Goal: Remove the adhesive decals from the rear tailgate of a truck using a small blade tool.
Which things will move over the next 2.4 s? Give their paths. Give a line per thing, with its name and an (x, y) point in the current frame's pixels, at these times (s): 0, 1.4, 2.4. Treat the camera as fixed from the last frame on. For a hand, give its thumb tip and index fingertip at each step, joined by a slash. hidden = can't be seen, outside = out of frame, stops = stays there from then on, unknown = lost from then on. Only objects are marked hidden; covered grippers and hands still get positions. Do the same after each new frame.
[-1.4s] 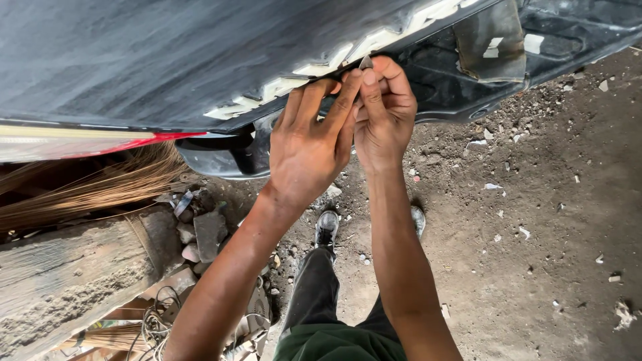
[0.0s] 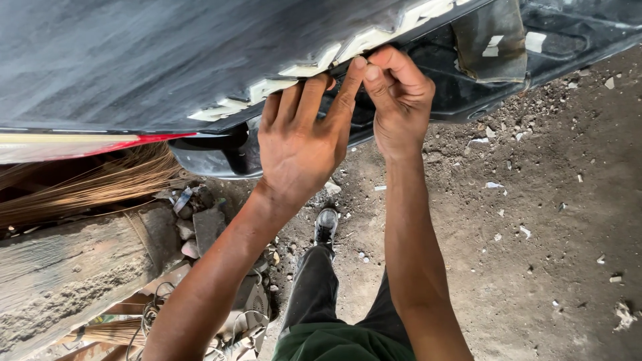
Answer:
small metal blade: hidden (404, 171) (353, 108)
left hand: (344, 106)/(360, 61) (307, 215)/(306, 201) (319, 134)/(318, 115)
right hand: (369, 71)/(368, 64) (400, 184)/(394, 174) (353, 121)/(374, 80)

